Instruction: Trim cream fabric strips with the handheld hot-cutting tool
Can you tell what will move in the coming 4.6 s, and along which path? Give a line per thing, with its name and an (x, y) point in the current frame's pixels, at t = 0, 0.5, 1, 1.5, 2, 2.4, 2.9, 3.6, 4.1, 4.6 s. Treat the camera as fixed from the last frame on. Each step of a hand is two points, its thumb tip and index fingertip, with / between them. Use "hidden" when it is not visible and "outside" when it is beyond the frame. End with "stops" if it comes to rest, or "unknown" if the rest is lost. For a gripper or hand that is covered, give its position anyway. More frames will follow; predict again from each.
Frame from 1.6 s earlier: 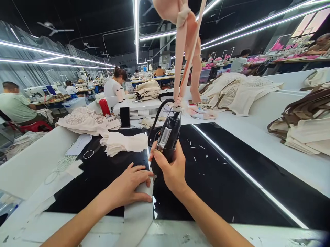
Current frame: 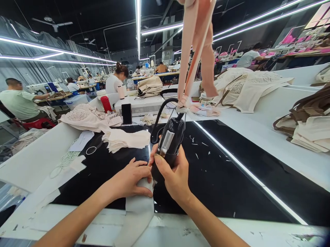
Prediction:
black handheld hot-cutting tool: (170, 143) (170, 142) (181, 144) (194, 149) (173, 131) (162, 130) (161, 131) (165, 134) (174, 136) (168, 137)
cream fabric piece: (140, 206) (143, 210) (142, 195) (144, 197) (145, 197) (146, 199) stops
left hand: (151, 196)/(153, 184) (139, 195)/(144, 196) (131, 184)/(145, 186) (141, 178)/(147, 177) (142, 180)/(148, 180) (143, 180)/(148, 180) (142, 180)/(147, 180) (142, 180)/(147, 181) (149, 185)/(150, 187) (148, 187)/(150, 189)
right hand: (153, 153)/(158, 150) (152, 153)/(159, 150) (161, 152)/(167, 147) (173, 158)/(178, 143) (155, 140)/(161, 129) (146, 138)/(152, 128) (145, 138)/(151, 129) (148, 141)/(154, 131) (154, 143)/(160, 137) (149, 146)/(156, 141)

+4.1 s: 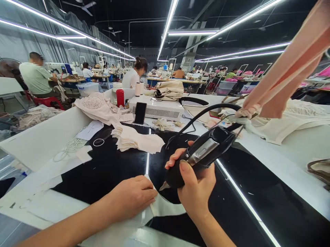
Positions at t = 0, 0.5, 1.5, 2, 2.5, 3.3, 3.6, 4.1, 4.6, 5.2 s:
black handheld hot-cutting tool: (204, 154) (197, 153) (221, 162) (233, 178) (215, 169) (204, 165) (203, 163) (210, 140) stops
cream fabric piece: (150, 212) (149, 211) (150, 209) (138, 191) (138, 191) (137, 190) (136, 189) (160, 199) (152, 161) (141, 136)
left hand: (155, 196)/(155, 198) (153, 198)/(154, 200) (153, 199)/(156, 201) (162, 209)/(166, 212) (160, 212)/(166, 213) (158, 209)/(165, 211) (158, 210)/(165, 211) (154, 191)/(155, 197) (152, 138)/(157, 133) (134, 127)/(133, 125)
right hand: (178, 157)/(186, 150) (172, 158)/(179, 154) (191, 166)/(201, 154) (204, 181)/(214, 173) (191, 174)/(200, 169) (182, 168)/(190, 162) (184, 167)/(189, 162) (258, 192)/(292, 182) (152, 176)/(147, 174) (156, 130)/(154, 129)

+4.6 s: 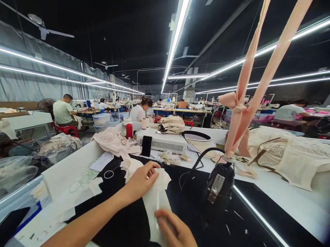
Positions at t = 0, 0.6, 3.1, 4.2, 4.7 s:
cream fabric piece: (156, 199) (147, 170) (145, 173) stops
cream fabric piece: hidden hidden outside (138, 222) (139, 225)
left hand: (156, 173)/(160, 169) (140, 160)/(139, 158) (138, 242)/(146, 218) (135, 238)/(144, 226) (132, 240)/(143, 220)
right hand: (157, 218)/(153, 216) (161, 165)/(159, 163) (153, 229)/outside (148, 246)/outside outside

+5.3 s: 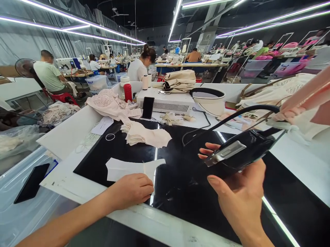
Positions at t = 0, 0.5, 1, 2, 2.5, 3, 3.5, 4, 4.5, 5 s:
black handheld hot-cutting tool: (235, 156) (206, 168) (195, 166) (194, 167) (193, 166) (194, 166) (191, 164) (190, 163) (187, 164) (219, 155)
cream fabric piece: (136, 169) (136, 170) (136, 170) (137, 169) (137, 169) (137, 169) (136, 169) (137, 169) (137, 169) (134, 177)
left hand: (151, 192)/(151, 194) (151, 189)/(152, 196) (152, 189)/(152, 195) (153, 186)/(157, 189) (152, 189)/(154, 192) (152, 190)/(153, 192) (152, 191)/(154, 192) (153, 191)/(154, 192) (152, 192)/(155, 188) (149, 205)/(153, 200)
right hand: (200, 166)/(227, 146) (182, 174)/(193, 153) (172, 173)/(184, 153) (170, 174)/(183, 155) (170, 172)/(183, 154) (170, 173)/(183, 155) (171, 170)/(184, 152) (169, 168)/(182, 152) (168, 169)/(180, 153) (192, 158)/(206, 145)

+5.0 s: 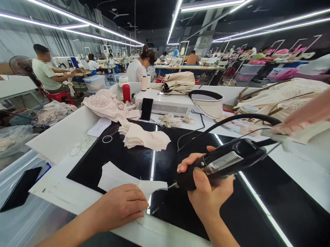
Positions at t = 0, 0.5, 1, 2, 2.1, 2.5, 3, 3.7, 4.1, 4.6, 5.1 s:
black handheld hot-cutting tool: (223, 163) (207, 157) (204, 158) (208, 158) (209, 160) (206, 163) (207, 163) (208, 161) (208, 160) (203, 157) (194, 156)
cream fabric piece: (131, 183) (125, 182) (124, 181) (124, 180) (124, 180) (124, 180) (123, 180) (127, 178) (127, 179) stops
left hand: (146, 212)/(150, 208) (159, 190)/(164, 188) (156, 189)/(162, 184) (155, 189)/(163, 184) (155, 189)/(163, 184) (153, 187)/(161, 183) (151, 187)/(155, 187) (155, 187)/(155, 187) (155, 187)/(154, 189) (149, 189)/(156, 191) (148, 188)/(156, 191)
right hand: (192, 165)/(207, 150) (183, 159)/(194, 155) (178, 160)/(192, 154) (183, 160)/(193, 156) (183, 162)/(193, 158) (180, 163)/(191, 159) (181, 164)/(191, 160) (181, 159)/(194, 149) (181, 158)/(194, 148) (178, 159)/(188, 157) (171, 159)/(181, 154)

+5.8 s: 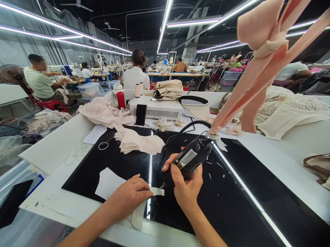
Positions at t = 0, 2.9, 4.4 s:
black handheld hot-cutting tool: (190, 158) (199, 170) (181, 161)
left hand: (147, 193)/(153, 195) (147, 190)/(148, 191) (152, 212)/(154, 194)
right hand: (170, 161)/(178, 160) (171, 168)/(184, 157) (161, 165)/(170, 160)

